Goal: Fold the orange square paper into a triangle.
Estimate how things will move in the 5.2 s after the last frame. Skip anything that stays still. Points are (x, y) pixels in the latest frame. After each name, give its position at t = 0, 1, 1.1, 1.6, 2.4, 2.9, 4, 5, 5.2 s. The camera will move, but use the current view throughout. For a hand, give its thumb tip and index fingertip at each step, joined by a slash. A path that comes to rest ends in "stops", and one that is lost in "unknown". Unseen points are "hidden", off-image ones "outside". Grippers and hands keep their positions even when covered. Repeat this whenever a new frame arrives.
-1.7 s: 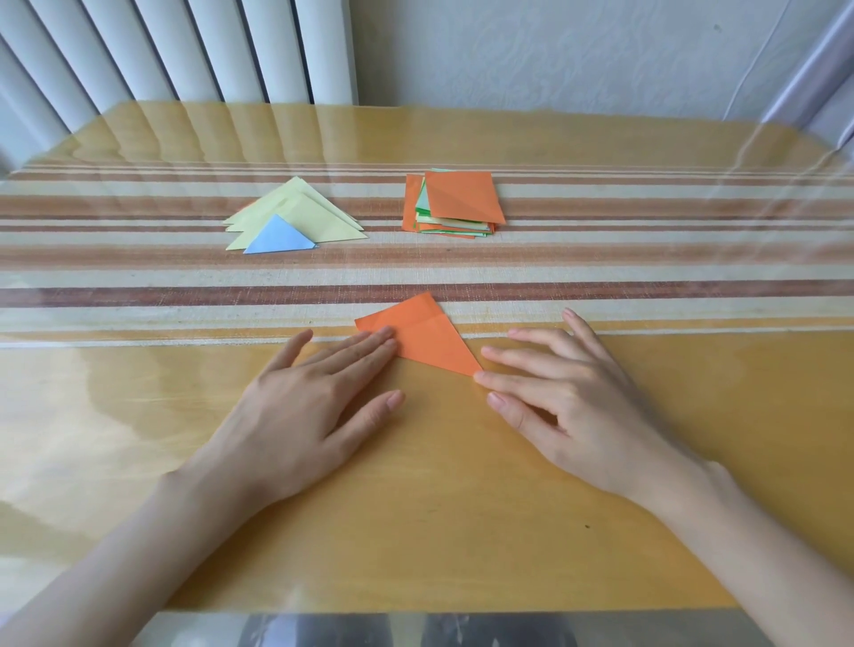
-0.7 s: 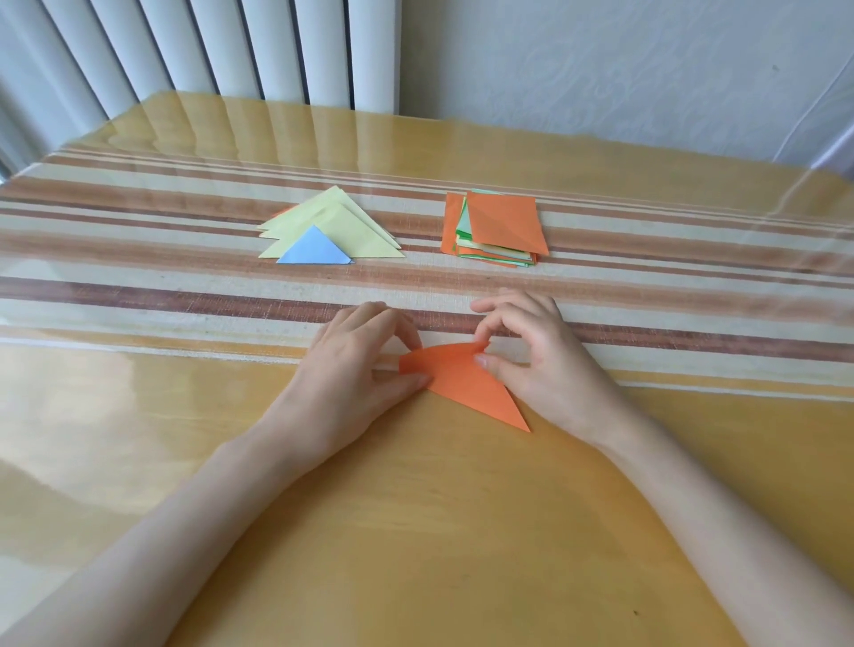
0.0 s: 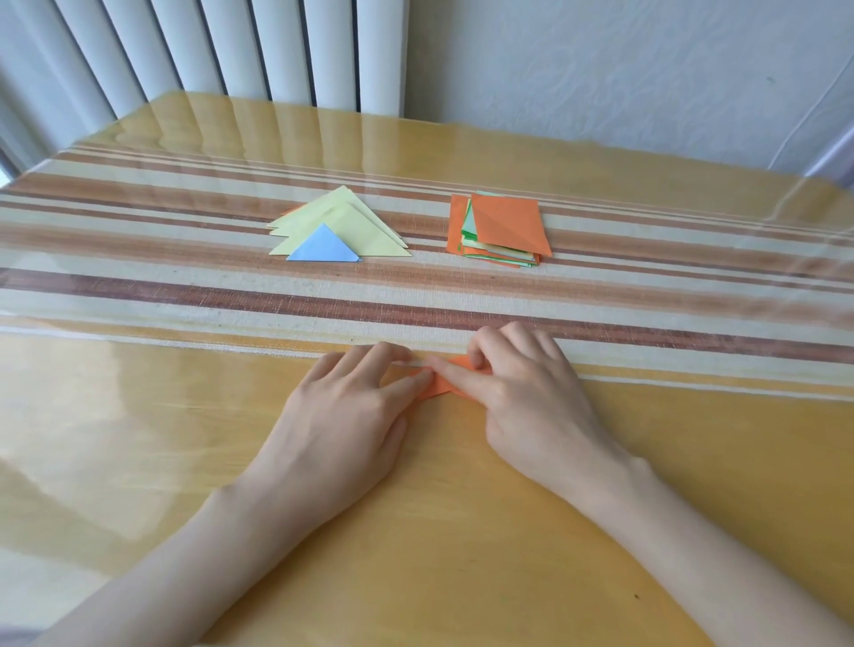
orange paper: (446, 380) (462, 378) (460, 377) (463, 375) (451, 379) (452, 419) (449, 423) (453, 415) (455, 412)
left hand: (394, 402)/(422, 381) (425, 399)/(425, 366) (408, 401)/(416, 370) (447, 398)/(431, 364) (441, 340)/(433, 314) (441, 382)/(430, 367) (423, 395)/(445, 361) (427, 397)/(443, 359) (421, 396)/(430, 361)
right hand: (505, 376)/(441, 349) (511, 388)/(477, 355) (513, 388)/(477, 356) (472, 377)/(467, 344) (476, 343)/(466, 330) (467, 371)/(470, 365) (480, 382)/(456, 374) (486, 381)/(469, 373) (488, 379)/(471, 374)

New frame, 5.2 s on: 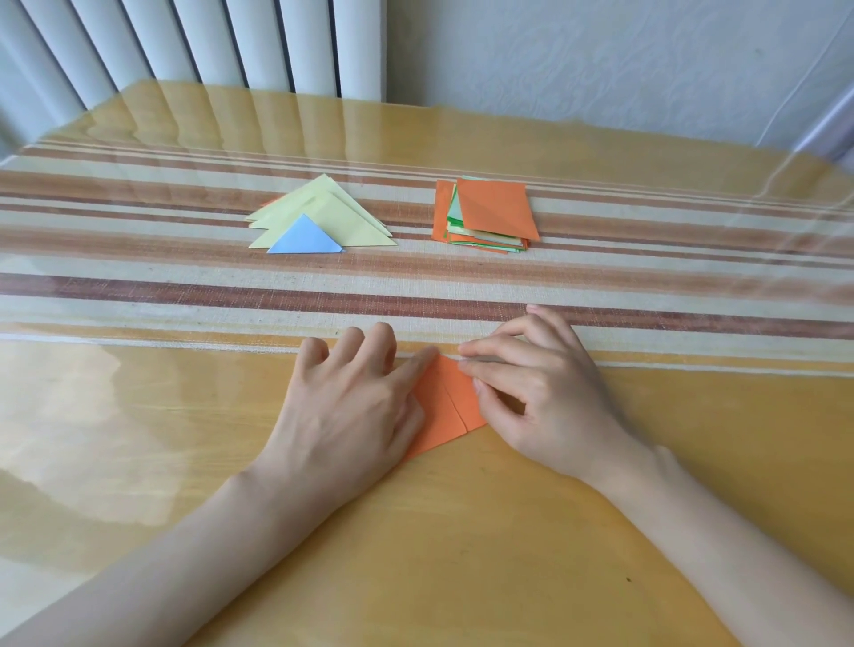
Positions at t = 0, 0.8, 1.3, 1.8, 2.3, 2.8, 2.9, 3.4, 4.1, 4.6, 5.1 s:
orange paper: (444, 403) (449, 397) (442, 383) (449, 373) (449, 379) (459, 378) (468, 374) (458, 362) (469, 371) (470, 369) (410, 304)
left hand: (408, 387)/(418, 352) (431, 396)/(418, 353) (417, 363)/(422, 359) (415, 337)/(415, 335) (398, 346)/(411, 351) (405, 353)/(413, 350) (422, 352)/(412, 352) (435, 338)/(417, 331) (376, 356)/(416, 353) (455, 362)/(426, 328) (396, 319)/(370, 316)
right hand: (476, 368)/(460, 364) (470, 372)/(478, 383) (472, 333)/(462, 329) (457, 351)/(456, 314) (512, 364)/(454, 342) (554, 386)/(504, 347) (542, 388)/(497, 345) (471, 353)/(488, 326) (553, 417)/(477, 387) (478, 396)/(497, 357) (437, 310)/(444, 318)

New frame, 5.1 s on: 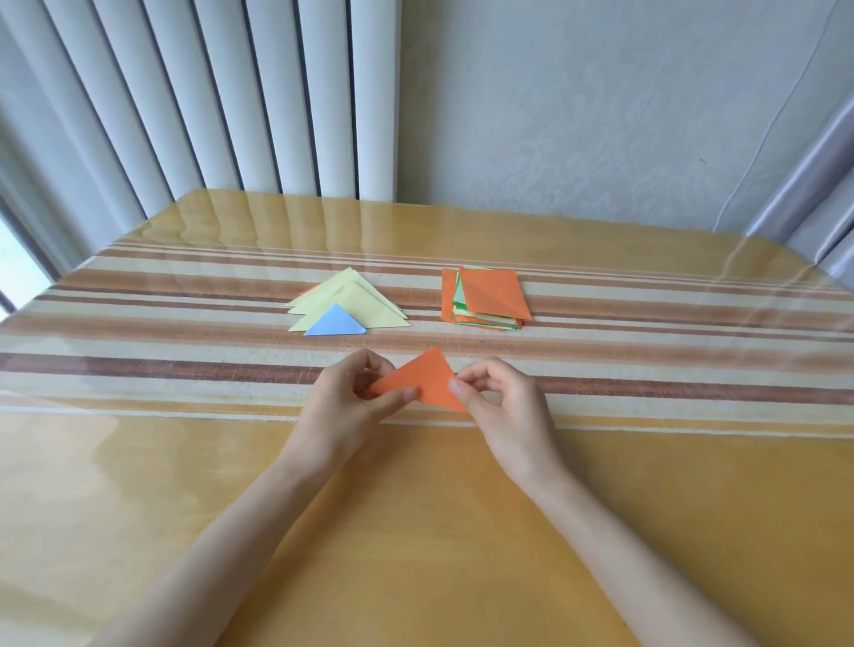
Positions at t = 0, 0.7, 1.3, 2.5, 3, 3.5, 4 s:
orange paper: (427, 379) (351, 320) (349, 312) stops
orange paper: (494, 292) (494, 292) (494, 292) (483, 297) (464, 419) (469, 412) (474, 399)
left hand: (415, 390)/(393, 388) (321, 322)/(313, 313) (331, 345)/(322, 352) (424, 373)/(421, 361) (434, 453)/(440, 426) (428, 447)/(441, 420) (433, 433)/(448, 400)
right hand: (448, 382)/(454, 389) (375, 308)/(378, 312) (372, 336)/(370, 325) (499, 317)/(492, 312) (496, 450)/(481, 439) (491, 442)/(503, 438) (513, 410)/(529, 431)

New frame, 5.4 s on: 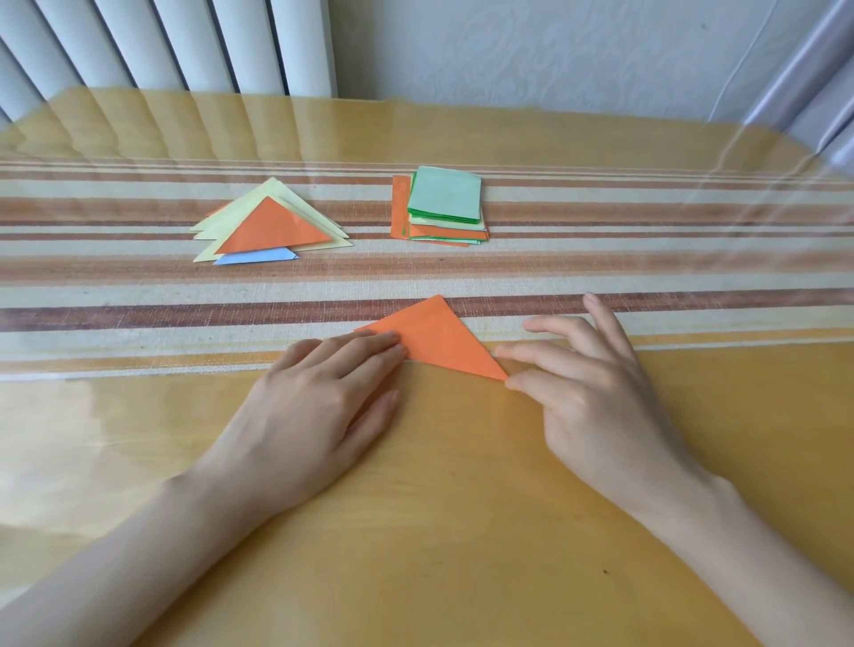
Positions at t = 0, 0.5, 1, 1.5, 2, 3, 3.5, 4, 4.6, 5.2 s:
orange paper: (435, 337) (423, 329) (424, 333) (418, 333) (439, 344) (426, 344) (418, 346) (418, 347) (385, 390) (390, 393)
left hand: (395, 390)/(398, 357) (427, 417)/(424, 369) (375, 340)/(353, 309) (394, 337)/(377, 319) (368, 357)/(381, 349) (375, 368)/(394, 330) (344, 363)/(365, 358) (364, 306)/(355, 294) (372, 360)/(380, 345) (372, 363)/(392, 351)
right hand: (558, 368)/(508, 370) (522, 380)/(458, 353) (490, 349)/(448, 346) (433, 315)/(420, 290) (480, 316)/(440, 320) (479, 340)/(426, 312) (479, 340)/(425, 319) (417, 299)/(424, 313) (406, 343)/(409, 324) (400, 348)/(404, 330)

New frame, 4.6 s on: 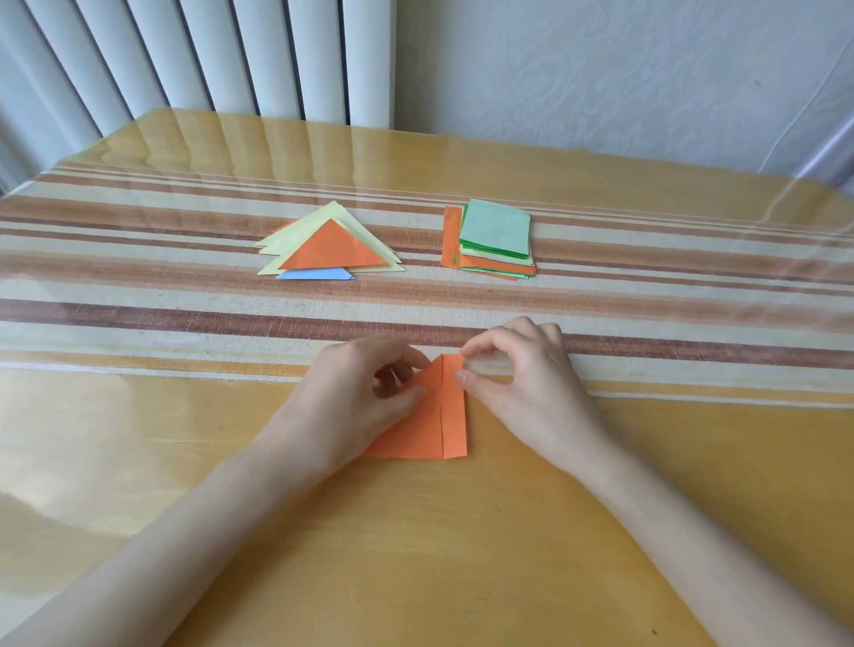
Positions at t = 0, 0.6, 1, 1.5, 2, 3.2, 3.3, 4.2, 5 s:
orange paper: (430, 416) (435, 419) (434, 421) (435, 421) (433, 420) (433, 418) (432, 413) (443, 394) (463, 417)
left hand: (421, 385)/(430, 372) (423, 389)/(440, 378) (424, 389)/(438, 375) (426, 387)/(440, 373) (425, 388)/(440, 375) (448, 400)/(439, 354) (469, 465)/(434, 335) (410, 378)/(432, 372) (409, 368)/(417, 373)
right hand: (453, 371)/(457, 353) (446, 375)/(452, 359) (451, 377)/(445, 366) (449, 366)/(445, 361) (452, 366)/(439, 366) (470, 380)/(453, 346) (498, 372)/(485, 357) (460, 344)/(456, 349) (478, 369)/(468, 367)

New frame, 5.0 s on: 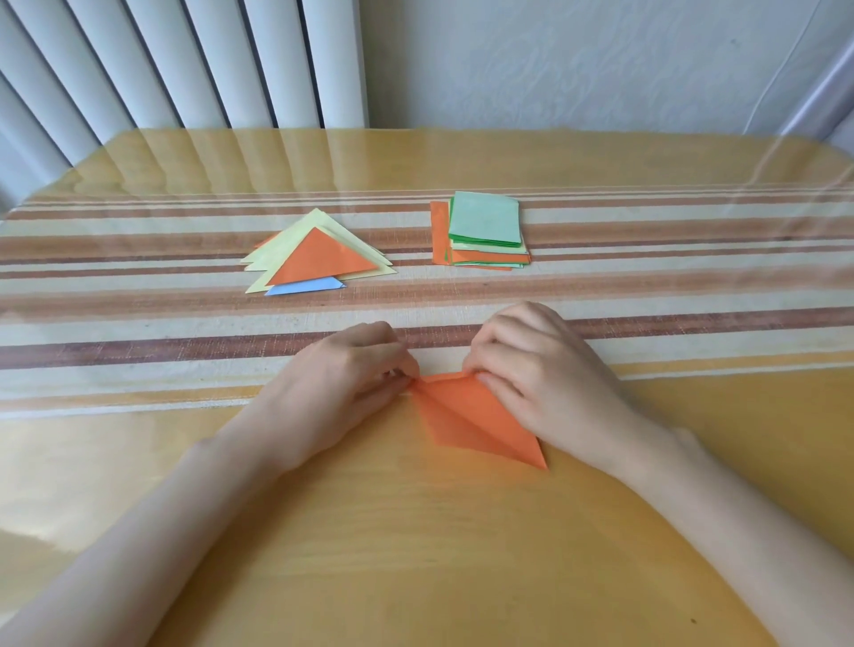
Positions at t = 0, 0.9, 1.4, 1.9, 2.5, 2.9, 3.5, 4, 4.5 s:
orange paper: (472, 418) (472, 424) (456, 439) (473, 419) (485, 404) (485, 397) (483, 399) (431, 367) (322, 267)
left hand: (411, 375)/(421, 378) (394, 385)/(407, 393) (374, 391)/(421, 385) (403, 397)/(417, 383) (429, 380)/(415, 373) (382, 401)/(428, 388) (471, 398)/(434, 363) (383, 394)/(374, 388) (280, 267)/(265, 280)
right hand: (482, 367)/(472, 365) (586, 391)/(512, 361) (496, 413)/(437, 386) (468, 460)/(463, 397) (504, 392)/(487, 334) (557, 417)/(467, 396) (496, 435)/(524, 378) (471, 381)/(477, 400) (364, 259)/(372, 273)

